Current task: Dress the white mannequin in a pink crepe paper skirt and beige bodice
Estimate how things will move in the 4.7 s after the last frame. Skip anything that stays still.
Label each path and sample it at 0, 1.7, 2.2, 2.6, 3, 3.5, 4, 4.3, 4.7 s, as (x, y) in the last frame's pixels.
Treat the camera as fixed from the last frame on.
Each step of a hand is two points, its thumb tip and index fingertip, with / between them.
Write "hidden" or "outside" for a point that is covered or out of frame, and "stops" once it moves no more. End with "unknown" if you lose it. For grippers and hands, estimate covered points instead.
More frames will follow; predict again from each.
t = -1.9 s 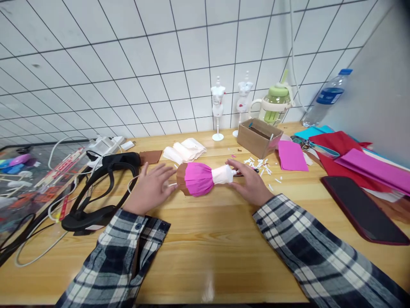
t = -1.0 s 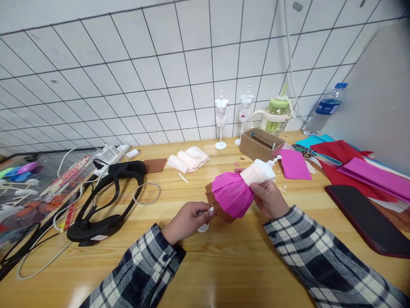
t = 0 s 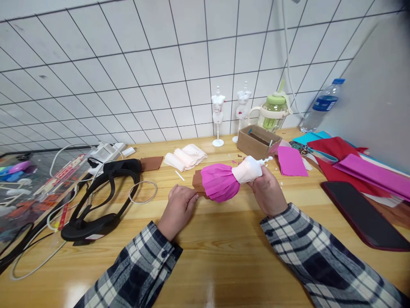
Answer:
white mannequin with pink skirt: (227, 179) (195, 150) (203, 155) (202, 158) (219, 164) (232, 182) (229, 172) (222, 165) (222, 165)
left hand: (196, 196)/(197, 202) (202, 180)/(203, 180) (202, 184)/(201, 183) (203, 188)/(199, 189) (209, 196)/(205, 195) (216, 210)/(212, 209) (210, 198)/(210, 196) (203, 193)/(201, 194) (200, 189)/(199, 192)

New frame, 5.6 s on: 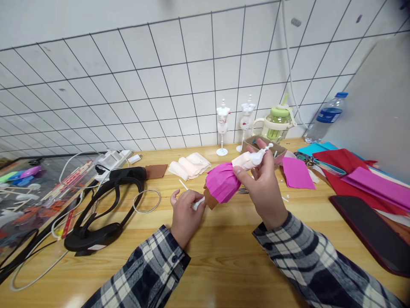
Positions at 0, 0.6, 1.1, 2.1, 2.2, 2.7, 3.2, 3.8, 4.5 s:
white mannequin with pink skirt: (229, 178) (229, 183) (224, 183) (226, 185) (226, 185) (204, 168) (201, 165) (200, 166) (206, 170)
left hand: (203, 200)/(203, 202) (211, 204)/(215, 208) (207, 200)/(211, 204) (212, 206)/(212, 216) (213, 206)/(211, 217) (206, 196)/(208, 199) (206, 196)/(210, 203) (210, 198)/(212, 199) (212, 202)/(216, 202)
right hand: (236, 166)/(256, 141) (241, 168)/(253, 136) (239, 172)/(246, 141) (231, 174)/(241, 141) (230, 173)/(240, 142) (234, 177)/(238, 155) (218, 201)/(214, 193) (217, 200)/(212, 190) (217, 201)/(215, 192)

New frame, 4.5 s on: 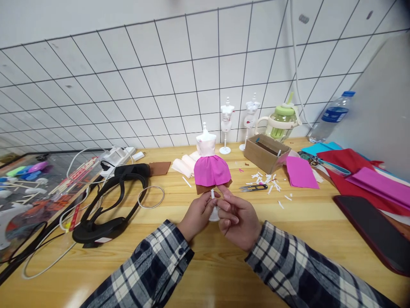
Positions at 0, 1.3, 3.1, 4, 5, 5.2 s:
left hand: (216, 199)/(220, 199) (213, 195)/(216, 201) (208, 191)/(211, 200) (219, 200)/(217, 206) (218, 197)/(219, 204) (217, 197)/(217, 203)
right hand: (222, 197)/(220, 189) (228, 199)/(219, 179) (209, 225)/(190, 207) (220, 193)/(222, 195) (222, 195)/(224, 197) (224, 195)/(226, 196)

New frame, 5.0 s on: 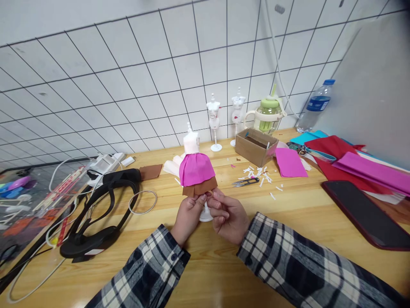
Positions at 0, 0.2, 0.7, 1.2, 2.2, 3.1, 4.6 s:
white mannequin with pink skirt: (196, 167) (198, 166) (189, 163) (199, 164) (204, 165) (208, 168) (196, 162)
left hand: (209, 196)/(211, 202) (208, 195)/(209, 202) (203, 195)/(204, 198) (208, 197)/(207, 199) (211, 198)/(212, 199) (213, 200)/(215, 200) (202, 193)/(208, 199)
right hand: (212, 194)/(214, 195) (214, 193)/(216, 194) (212, 197)/(204, 189) (211, 190)/(214, 193) (213, 186)/(214, 194) (217, 185)/(216, 194) (219, 195)/(213, 192)

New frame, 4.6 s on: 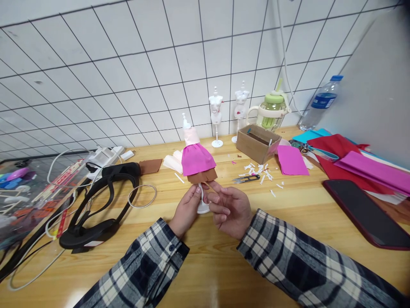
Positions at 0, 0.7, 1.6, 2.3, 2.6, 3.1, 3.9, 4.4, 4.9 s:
white mannequin with pink skirt: (197, 157) (190, 157) (183, 158) (192, 158) (201, 146) stops
beige crepe paper strip: (174, 161) (174, 161) (174, 161) (174, 161) (174, 161) (174, 161) (172, 158) (151, 165) (150, 173)
small black thread snips: (247, 178) (247, 178) (247, 178) (247, 178) (247, 178) (247, 178) (242, 181) (246, 176) (235, 190)
left hand: (202, 189)/(207, 194) (202, 186)/(202, 191) (199, 184)/(203, 192) (199, 176)/(202, 182) (206, 166)/(208, 170) (209, 167)/(209, 171) (180, 170)/(180, 170) (125, 172)/(125, 170) unknown
right hand: (219, 191)/(213, 187) (208, 198)/(193, 194) (213, 191)/(207, 189) (200, 211)/(195, 212) (200, 211)/(193, 212) (201, 209)/(194, 211) (249, 181)/(241, 177) (250, 177)/(246, 178) (226, 192)/(229, 189)

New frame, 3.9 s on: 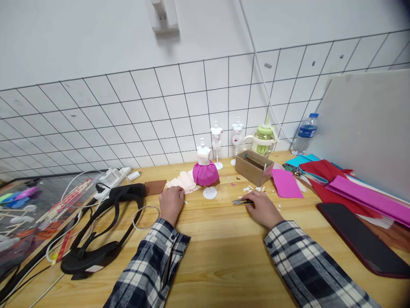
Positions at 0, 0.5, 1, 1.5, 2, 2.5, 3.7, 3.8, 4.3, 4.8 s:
beige crepe paper strip: (183, 182) (164, 187) (165, 195) (165, 204) (171, 201) (221, 230) (199, 237) (201, 238) (196, 235) (197, 235)
small black thread snips: (242, 202) (246, 198) (236, 211) (226, 221) (230, 213) hidden (237, 230) (242, 213) (253, 191) (245, 200)
left hand: (185, 191)/(184, 190) (136, 192)/(136, 191) unknown
right hand: (249, 202)/(242, 198) (250, 198)/(246, 200) (227, 213)/(230, 210) (222, 222)/(223, 222) (223, 214)/(221, 221) unknown

